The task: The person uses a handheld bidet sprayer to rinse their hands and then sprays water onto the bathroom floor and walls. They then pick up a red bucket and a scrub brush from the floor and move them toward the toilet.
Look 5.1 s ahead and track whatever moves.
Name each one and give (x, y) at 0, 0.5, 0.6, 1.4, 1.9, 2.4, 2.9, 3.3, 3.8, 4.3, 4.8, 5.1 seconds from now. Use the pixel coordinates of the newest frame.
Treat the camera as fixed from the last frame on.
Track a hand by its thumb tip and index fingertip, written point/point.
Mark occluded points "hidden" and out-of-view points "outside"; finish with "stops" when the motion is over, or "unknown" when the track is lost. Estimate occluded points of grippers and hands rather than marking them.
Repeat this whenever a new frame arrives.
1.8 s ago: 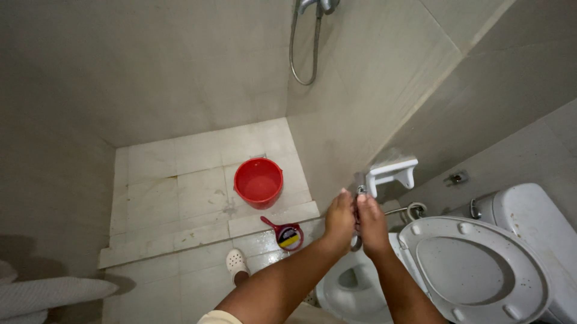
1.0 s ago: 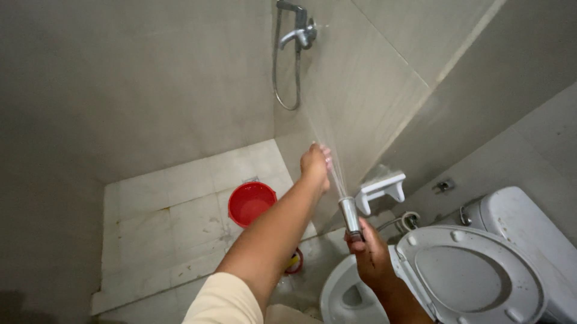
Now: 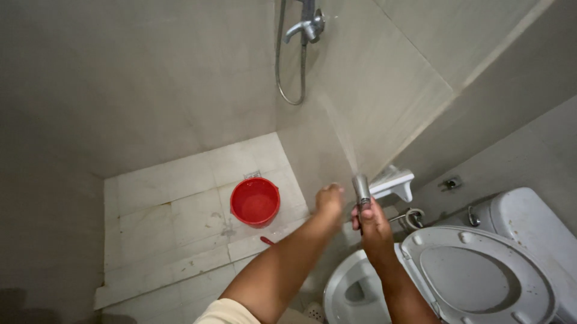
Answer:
chrome handheld bidet sprayer: (362, 194) (357, 182) (357, 183) (410, 200) (383, 189) (388, 187) (392, 190) (373, 190) (368, 195) (377, 204) (377, 210) (368, 203)
left hand: (335, 185)/(340, 187) (343, 182)/(362, 192) (342, 184)/(361, 193) (392, 204)/(399, 190) (373, 200)/(379, 187) (376, 200)/(382, 185) (379, 201)/(386, 190) (373, 206)/(367, 197) (365, 203)/(373, 218) (376, 216)/(377, 222) (346, 206)/(359, 218) (355, 205)/(361, 217)
right hand: (366, 208)/(355, 207) (363, 200)/(355, 187) (363, 201)/(355, 187) (397, 209)/(393, 196) (387, 208)/(383, 185) (390, 206)/(388, 183) (385, 206)/(381, 188) (381, 211)/(376, 198) (372, 214)/(364, 204) (385, 223)/(373, 214) (380, 214)/(369, 220) (374, 211)/(360, 215)

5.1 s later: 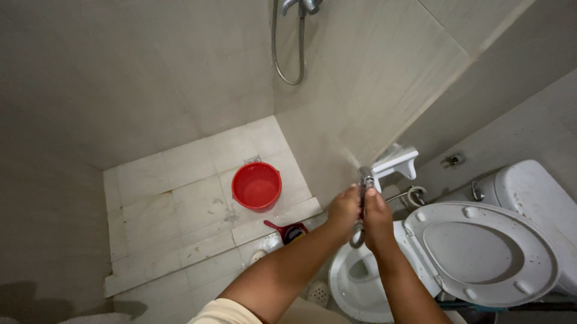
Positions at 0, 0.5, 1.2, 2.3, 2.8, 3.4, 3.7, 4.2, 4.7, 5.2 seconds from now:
chrome handheld bidet sprayer: (366, 184) (374, 170) (377, 176) (396, 210) (386, 169) (391, 158) (398, 163) (414, 168) (432, 166) (436, 150)
left hand: (353, 186)/(360, 198) (376, 181)/(378, 185) (384, 193)/(380, 173) (393, 235)/(384, 200) (392, 192)/(386, 159) (393, 173)/(393, 161) (402, 184)/(402, 167) (413, 194)/(398, 157) (429, 197)/(417, 156) (436, 181)/(423, 135)
right hand: (373, 190)/(358, 195) (380, 187)/(366, 180) (409, 182)/(387, 158) (410, 149)/(409, 127) (396, 171)/(386, 160) (390, 182)/(385, 160) (388, 184)/(397, 158) (397, 183)/(408, 158) (414, 183)/(422, 159) (423, 175)/(420, 147)

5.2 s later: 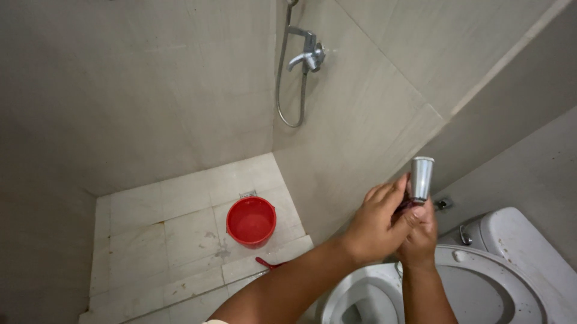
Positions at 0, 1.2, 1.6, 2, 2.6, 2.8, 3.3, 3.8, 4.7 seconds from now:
chrome handheld bidet sprayer: (420, 185) (387, 173) (404, 182) (411, 185) (379, 173) (384, 163) (362, 181) (366, 187) (399, 204)
left hand: (420, 212)/(409, 172) (395, 192)/(382, 162) (409, 205)/(396, 168) (409, 210)/(400, 173) (388, 193)/(372, 163) (385, 190)/(371, 163) (363, 201)/(354, 188) (365, 212)/(358, 198) (392, 224)/(383, 203)
right hand: (411, 208)/(407, 183) (387, 191)/(383, 172) (395, 200)/(400, 176) (403, 199)/(410, 177) (378, 192)/(382, 169) (382, 187)/(385, 162) (365, 201)/(363, 184) (367, 208)/(367, 193) (396, 223)/(389, 209)

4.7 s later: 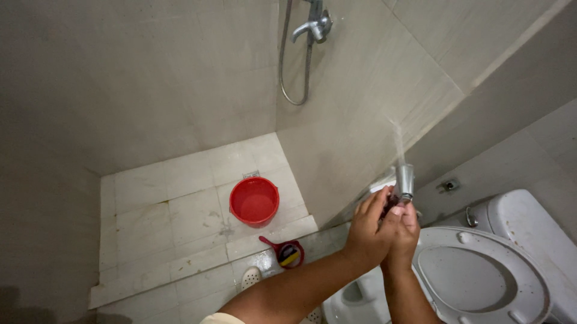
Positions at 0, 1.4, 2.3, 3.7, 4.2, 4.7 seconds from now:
chrome handheld bidet sprayer: (405, 188) (363, 206) (373, 189) (389, 164) (398, 166) (413, 171)
left hand: (396, 209)/(388, 187) (297, 141)/(308, 144) (311, 157)/(300, 146) (369, 170)/(386, 174) (376, 169)/(392, 172) (392, 169)/(406, 172)
right hand: (400, 207)/(393, 193) (377, 219)/(359, 224) (375, 198)/(369, 196) (395, 187)/(380, 170) (398, 185)/(386, 172) (409, 198)/(400, 173)

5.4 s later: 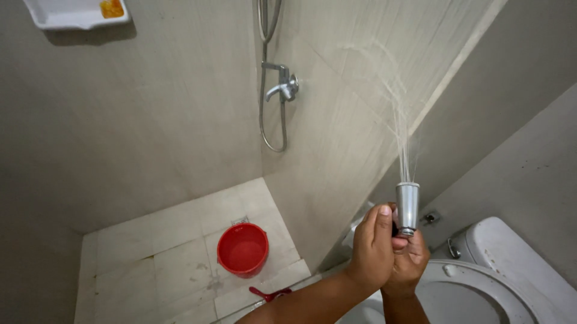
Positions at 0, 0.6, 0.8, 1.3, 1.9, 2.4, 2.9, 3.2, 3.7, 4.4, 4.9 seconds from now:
chrome handheld bidet sprayer: (407, 214) (396, 205) (396, 201) (352, 201) (352, 203) (348, 202) (338, 221) (347, 220) (349, 221) (323, 216) (316, 215)
left hand: (383, 210)/(401, 212) (375, 202)/(396, 207) (376, 201)/(393, 207) (342, 212)/(357, 216) (339, 215)/(353, 211) (337, 215)/(352, 219) (331, 232)/(344, 236) (337, 234)/(350, 238) (340, 236)/(341, 229) (325, 237)/(321, 231) (315, 238)/(307, 224)
right hand: (401, 237)/(396, 217) (396, 230)/(390, 204) (396, 230)/(389, 206) (356, 221)/(352, 214) (356, 224)/(348, 219) (351, 224)/(345, 213) (344, 239)/(340, 233) (349, 237)/(342, 238) (361, 239)/(350, 233) (340, 232)/(330, 233) (338, 227)/(318, 224)

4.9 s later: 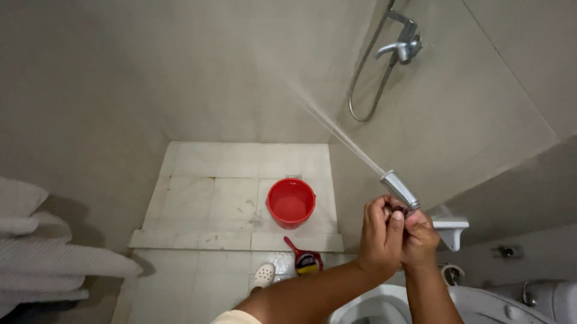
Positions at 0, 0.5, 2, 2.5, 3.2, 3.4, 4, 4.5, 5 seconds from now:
chrome handheld bidet sprayer: (402, 194) (418, 201) (421, 223) (448, 237) (408, 226) (398, 227) (402, 236) (372, 229) (369, 228)
left hand: (397, 215)/(392, 199) (423, 230)/(407, 199) (445, 264)/(426, 216) (479, 287)/(447, 229) (443, 265)/(413, 230) (437, 269)/(403, 231) (447, 287)/(404, 237) (392, 249)/(384, 238) (387, 250)/(385, 238)
right hand: (421, 216)/(397, 205) (417, 221)/(408, 209) (420, 242)/(409, 219) (444, 256)/(432, 228) (416, 246)/(398, 227) (409, 247)/(389, 228) (411, 249)/(392, 225) (391, 244)/(375, 231) (382, 240)/(369, 233)

